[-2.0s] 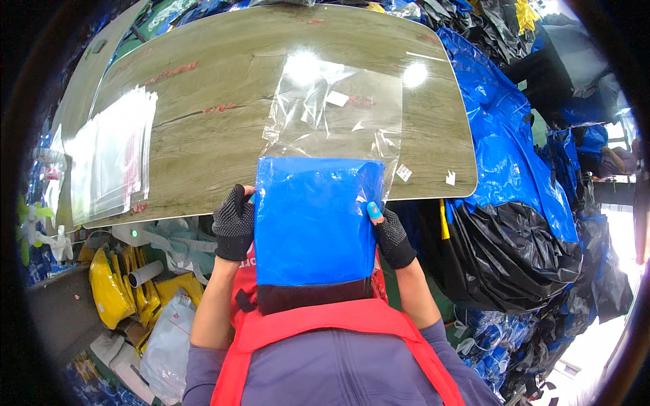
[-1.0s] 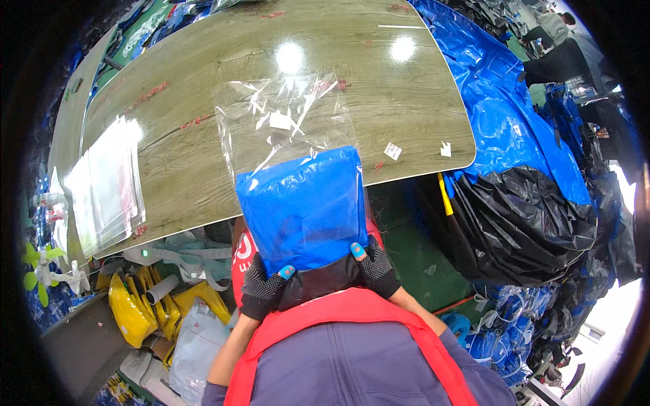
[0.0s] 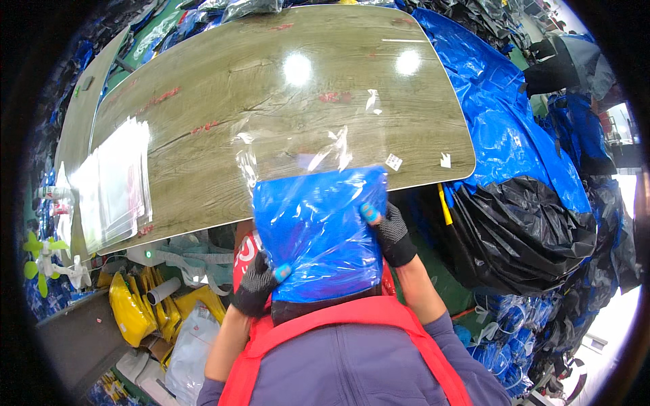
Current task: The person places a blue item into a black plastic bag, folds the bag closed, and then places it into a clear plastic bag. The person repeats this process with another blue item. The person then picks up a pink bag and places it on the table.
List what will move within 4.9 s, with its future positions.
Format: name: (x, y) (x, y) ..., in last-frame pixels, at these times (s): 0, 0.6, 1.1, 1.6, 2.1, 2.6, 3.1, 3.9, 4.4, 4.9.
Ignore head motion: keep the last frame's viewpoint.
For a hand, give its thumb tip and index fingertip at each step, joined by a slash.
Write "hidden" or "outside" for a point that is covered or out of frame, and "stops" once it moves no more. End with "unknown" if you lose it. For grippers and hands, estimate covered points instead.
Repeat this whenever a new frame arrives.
folded blue and black tarp: (322, 242) (314, 241) (307, 231) (320, 245) (287, 216) (287, 243) (287, 232) (300, 233) (319, 179) (298, 215)
clear plastic bag: (317, 203) (309, 216) (308, 220) (329, 271) (289, 237) (288, 259) (287, 243) (300, 232) (319, 159) (294, 195)
left hand: (280, 257)/(268, 224) (269, 246)/(266, 221) (262, 239)/(270, 215) (277, 260)/(282, 239) (247, 191)/(228, 158) (274, 217)/(246, 161) (244, 188)/(232, 166) (233, 174)/(237, 171) (287, 53)/(289, 40) (232, 177)/(236, 169)
right hand: (355, 233)/(346, 215) (352, 221)/(341, 211) (354, 215)/(347, 204) (343, 167)/(330, 151) (326, 198)/(328, 164) (286, 217)/(300, 179) (334, 193)/(328, 174) (343, 144)/(345, 143) (315, 85)/(312, 89) (364, 152)/(328, 141)

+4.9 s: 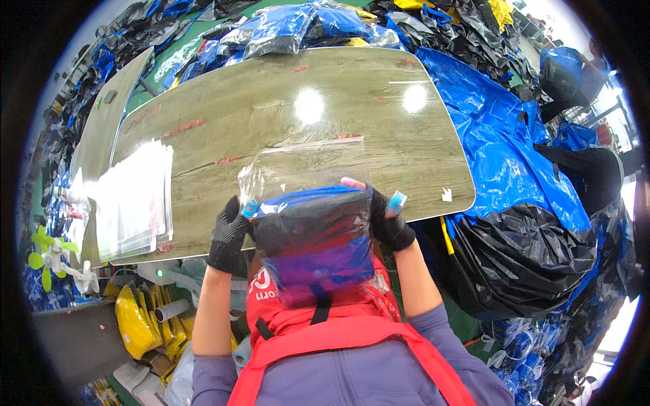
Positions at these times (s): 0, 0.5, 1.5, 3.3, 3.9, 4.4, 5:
folded blue and black tarp: (313, 244) (314, 256) (302, 246) (303, 248) (302, 249) (300, 253) (253, 62)
clear plastic bag: (310, 225) (313, 246) (297, 231) (297, 233) (299, 232) (300, 252) (253, 62)
thin white adhesive liner strip: hidden hidden hidden hidden hidden (354, 155) (271, 204)
left hand: (254, 207)/(256, 200) (263, 185)/(270, 185) (242, 165)/(256, 163) (244, 182)/(248, 175) (227, 167)/(239, 168) (234, 246)/(240, 234) (273, 329)/(254, 320)
right hand: (372, 188)/(341, 179) (342, 170)/(340, 174) (261, 162)/(257, 152) (257, 176)/(252, 168) (352, 142)/(342, 135) (382, 213)/(354, 207) (335, 53)/(324, 54)

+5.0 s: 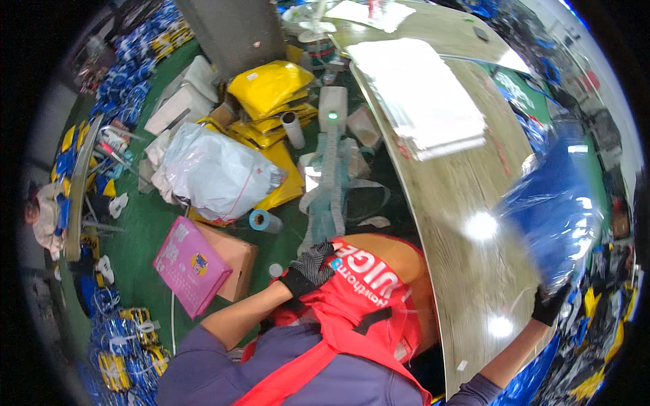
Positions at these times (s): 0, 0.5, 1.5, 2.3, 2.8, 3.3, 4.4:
thin white adhesive liner strip: (467, 244) (413, 177) stops
tangle of light blue label strips: (327, 193) (327, 193) (341, 180) (332, 188) (336, 202) (338, 210) (354, 208)
left hand: (339, 269)/(343, 248) (322, 149)/(319, 150) (339, 139)/(334, 139) (313, 170)/(306, 167) (331, 175)/(320, 167) (347, 226)/(342, 218) (322, 236)/(321, 230)
right hand: (560, 279)/(557, 267) (412, 184)/(410, 181) (407, 188)/(410, 187) (330, 197)/(346, 186) (334, 232)/(343, 224) (349, 222)/(356, 217) (370, 231)/(371, 229)

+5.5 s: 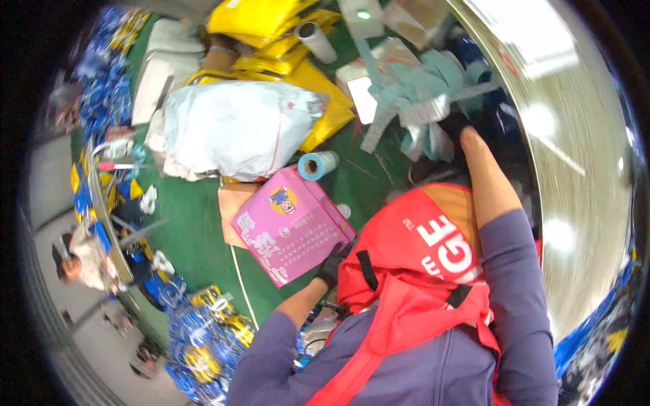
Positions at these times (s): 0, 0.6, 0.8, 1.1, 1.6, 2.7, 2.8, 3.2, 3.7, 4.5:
tangle of light blue label strips: (421, 101) (416, 96) (412, 92) (424, 95) (418, 76) (369, 117) (374, 115) (374, 105) (364, 128) (367, 142)
pink tote bag: (291, 225) (254, 249) (292, 162) (355, 157) (345, 150) (358, 183) (347, 175) (351, 190) (351, 190) (364, 132)
left hand: (347, 263)/(349, 247) (204, 165)/(196, 139) (250, 84)/(237, 58) (336, 131)/(338, 102) (374, 165)/(345, 132) (343, 139)/(336, 131) (349, 144)/(337, 136) (291, 172)/(292, 168) (323, 101)/(334, 118) (368, 205)/(366, 187)
right hand: (427, 110)/(434, 101) (416, 97)/(422, 89) (419, 95)/(426, 89) (422, 91)/(430, 90) (448, 64)/(437, 58) (362, 158)/(370, 146) (380, 176)/(385, 163) (409, 152)/(402, 150) (435, 128)/(444, 131) (374, 160)/(375, 147)

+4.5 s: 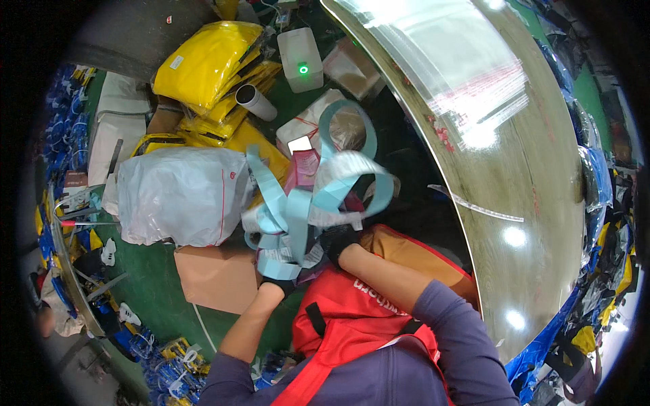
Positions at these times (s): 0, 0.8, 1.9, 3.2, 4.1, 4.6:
tangle of light blue label strips: (305, 208) (314, 220) (312, 221) (302, 231) (313, 226) (295, 227)
pink tote bag: (303, 193) (328, 184) (322, 207) (312, 220) (318, 221) (301, 221)
left hand: (310, 269)/(307, 252) (259, 197)/(268, 187) (274, 230)/(273, 218) (259, 243)/(255, 229) (227, 234)/(236, 225) (323, 271)/(314, 245)
right hand: (312, 225)/(313, 210) (364, 177)/(371, 173) (328, 234)/(325, 226) (309, 232)/(306, 210) (344, 227)/(340, 213) (344, 235)/(328, 211)

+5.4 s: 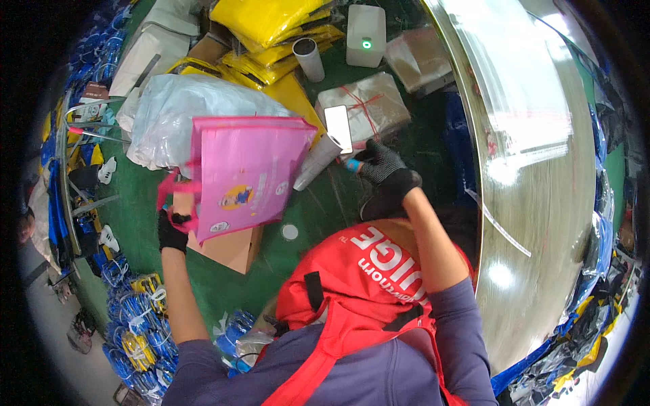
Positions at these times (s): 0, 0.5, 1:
tangle of light blue label strips: (281, 218) (265, 232) hidden
pink tote bag: (247, 175) (270, 207) (249, 208)
left hand: (164, 208)/(173, 203) (248, 239)/(239, 230) (206, 230)/(202, 216)
right hand: (350, 168)/(357, 146) (302, 177)/(281, 148) (286, 175)/(292, 150)

